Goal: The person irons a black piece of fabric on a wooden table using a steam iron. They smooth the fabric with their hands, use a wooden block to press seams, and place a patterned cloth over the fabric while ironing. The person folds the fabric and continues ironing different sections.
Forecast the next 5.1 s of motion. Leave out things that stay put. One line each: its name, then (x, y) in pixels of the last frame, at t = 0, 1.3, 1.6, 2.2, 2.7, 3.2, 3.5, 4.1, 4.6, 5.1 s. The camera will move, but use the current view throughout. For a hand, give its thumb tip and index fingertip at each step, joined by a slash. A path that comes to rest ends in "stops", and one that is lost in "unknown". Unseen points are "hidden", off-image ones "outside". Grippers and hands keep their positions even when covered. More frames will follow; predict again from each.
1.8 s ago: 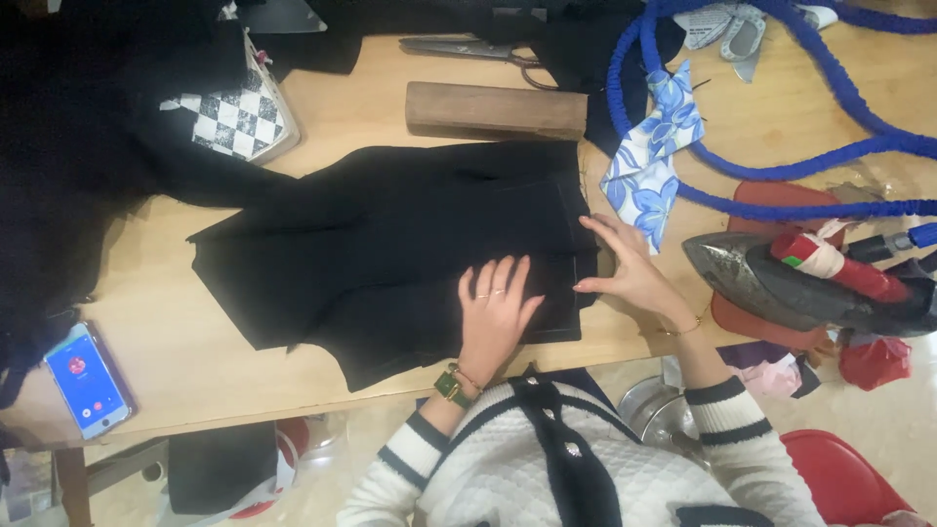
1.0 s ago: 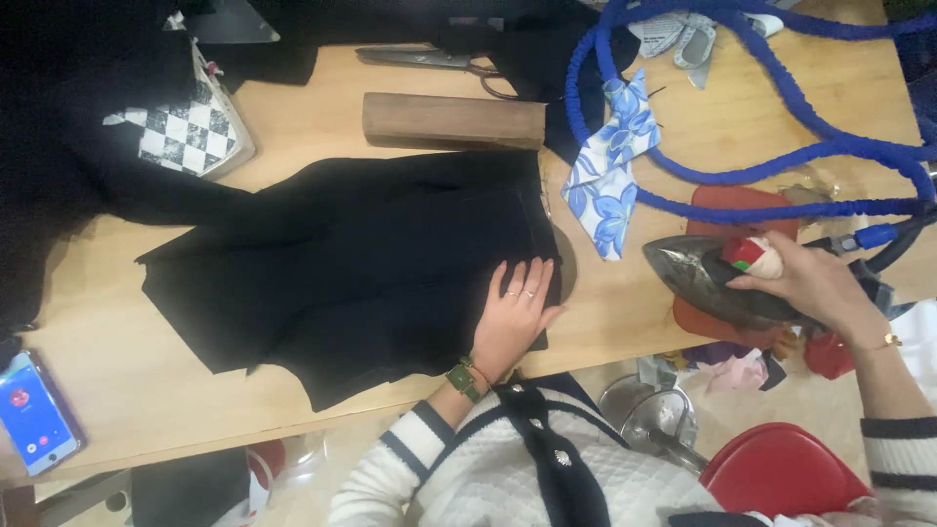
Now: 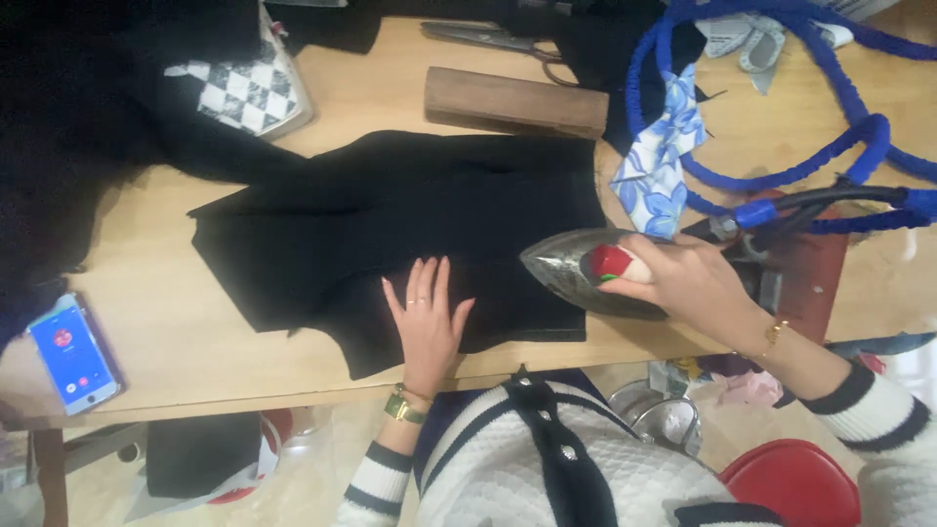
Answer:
steam iron with red handle: (637, 272) (652, 283) (523, 275) (593, 268) (653, 281) (548, 264) (537, 265) (730, 267) (790, 280) (817, 279)
wooden pressing block: (515, 104) (515, 104) (515, 104) (515, 104) (514, 109) (334, 98) (275, 204) (500, 247) (548, 261) (533, 235)
left hand: (474, 296)/(449, 259) (392, 284)/(386, 257) (389, 283)/(386, 255) (399, 207)/(389, 177) (518, 135)/(527, 83) (358, 119)/(313, 79) (301, 220)/(249, 191) (515, 278)/(495, 216) (565, 287)/(564, 228) (548, 260)/(551, 200)
right hand: (609, 288)/(626, 253) (638, 285)/(654, 261) (482, 285)/(506, 258) (562, 284)/(579, 249) (628, 291)/(647, 257) (514, 281)/(523, 245) (492, 287)/(509, 248) (708, 262)/(738, 252) (770, 274)/(802, 258) (799, 270)/(833, 250)

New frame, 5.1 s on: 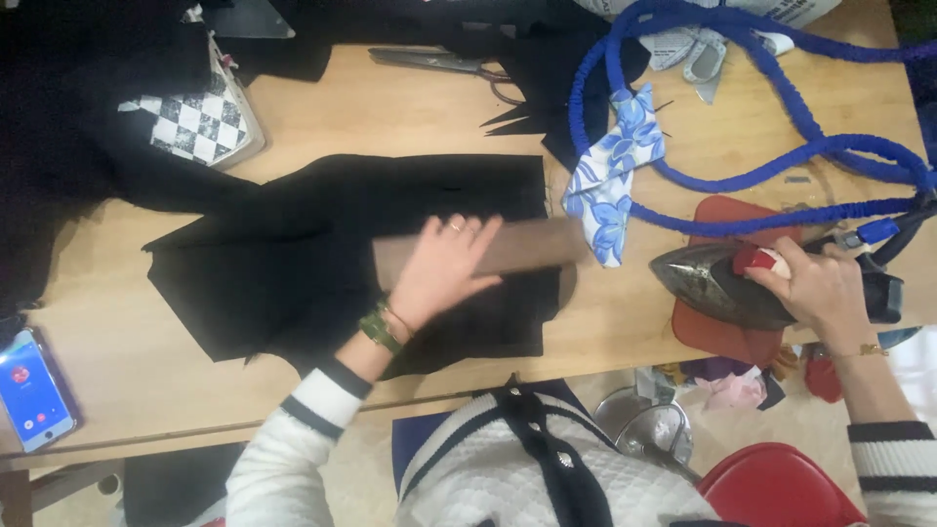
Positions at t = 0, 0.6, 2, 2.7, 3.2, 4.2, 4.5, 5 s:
black fabric garment piece: (354, 263) (354, 263) (462, 259) (457, 255) (455, 267) (486, 251) (450, 241) (580, 352)
wooden pressing block: (480, 252) (395, 103) (388, 109) stops
left hand: (498, 276)/(495, 217) (415, 130)/(412, 76) (572, 329)/(569, 325) (359, 368)/(356, 368) (377, 377)/(369, 367) (382, 348)/(363, 321) (471, 367)/(438, 314) (351, 383)/(360, 359)
right hand: (750, 274)/(783, 254) (749, 267)/(780, 246) (643, 183)/(651, 180) (353, 338)/(331, 321) (330, 333)/(325, 320) (282, 255)/(290, 263) (382, 207)/(363, 167) outside

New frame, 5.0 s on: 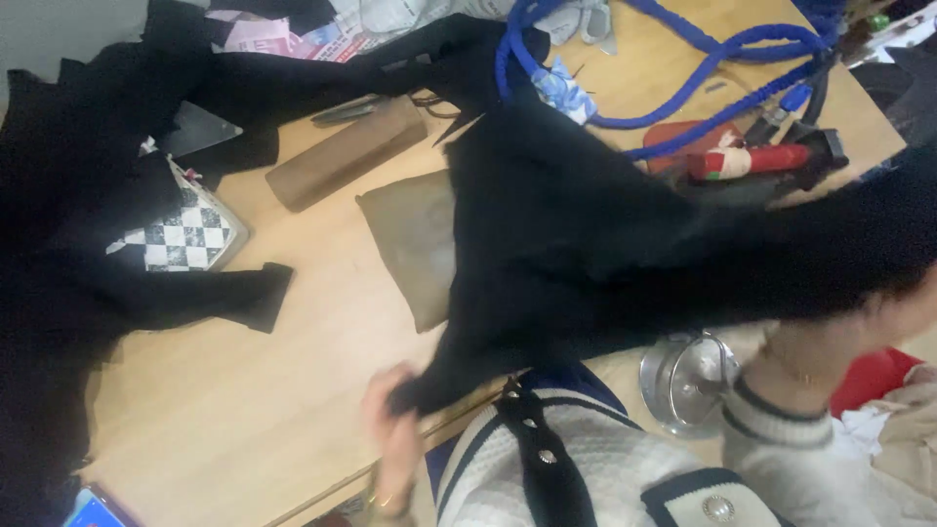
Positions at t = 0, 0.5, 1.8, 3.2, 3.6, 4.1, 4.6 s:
black fabric garment piece: (600, 263) (503, 269) (491, 275) stops
steam iron with red handle: (747, 173) (747, 173) (747, 173) (747, 173) (734, 179) (640, 200) (633, 208)
left hand: (411, 397)/(411, 372) (348, 232)/(339, 222) (481, 292)/(467, 260) (564, 249)/(539, 220) (564, 255)/(539, 224) (560, 257)/(537, 231) (533, 263)/(505, 237)
right hand: (928, 228)/(909, 170) (618, 146)/(624, 145) (542, 271)/(545, 257) (665, 180)/(676, 142) (737, 176)/(741, 159) (632, 206)/(637, 166) (626, 213)/(636, 175)

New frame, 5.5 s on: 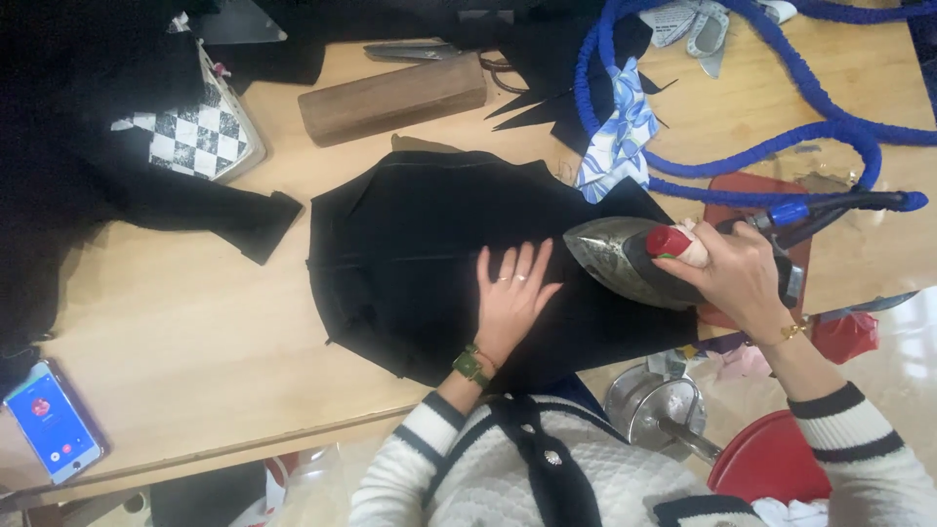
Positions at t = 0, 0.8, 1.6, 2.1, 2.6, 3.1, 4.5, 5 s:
steam iron with red handle: (674, 263) (582, 263) (623, 258) (579, 264) (517, 264) (494, 266) (580, 260) (688, 244)
wooden pressing block: (392, 100) (392, 100) (392, 100) (392, 100) (392, 100) (400, 103) (290, 317) (471, 273)
left hand: (559, 281)/(545, 242) (424, 272)/(404, 239) (393, 262)/(384, 238) (385, 264)/(385, 240) (369, 153)/(347, 122) (414, 129)/(393, 72) (320, 337)/(271, 304) (485, 297)/(486, 238)
right hand: (662, 262)/(690, 229) (552, 275)/(581, 245) (603, 262)/(623, 233) (552, 276)/(575, 236) (474, 269)/(491, 228) (447, 276)/(467, 236) (546, 276)/(566, 237) (667, 242)/(693, 209)

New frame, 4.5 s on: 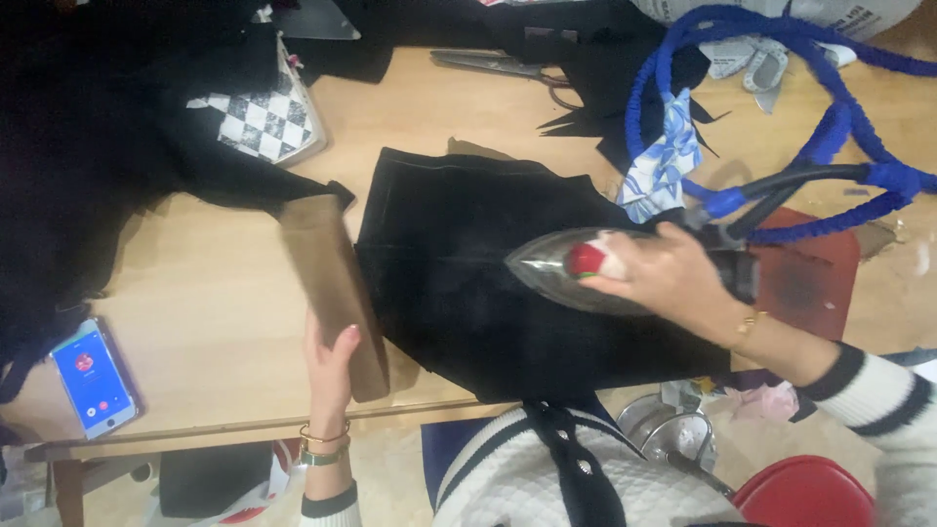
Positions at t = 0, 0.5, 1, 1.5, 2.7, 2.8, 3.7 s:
black fabric garment piece: (530, 278) (530, 278) (530, 278) (530, 278) (537, 284) (540, 285) (491, 299)
steam iron with red handle: (622, 272) (728, 270) (840, 289) (863, 283) (838, 293) stops
wooden pressing block: (335, 297) (514, 275) (526, 263) (529, 261) (247, 245) stops
left hand: (361, 320)/(316, 283) (522, 300)/(530, 242) (535, 289)/(548, 233) (536, 289)/(549, 231) (309, 242)/(258, 213) (363, 244)/(332, 220) (390, 254)/(375, 252)
right hand: (586, 285)/(610, 249) (707, 266)/(736, 236) (840, 263)/(850, 260) (871, 258)/(885, 275) (533, 372)/(539, 341) (538, 366)/(546, 336) (595, 319)/(608, 301)

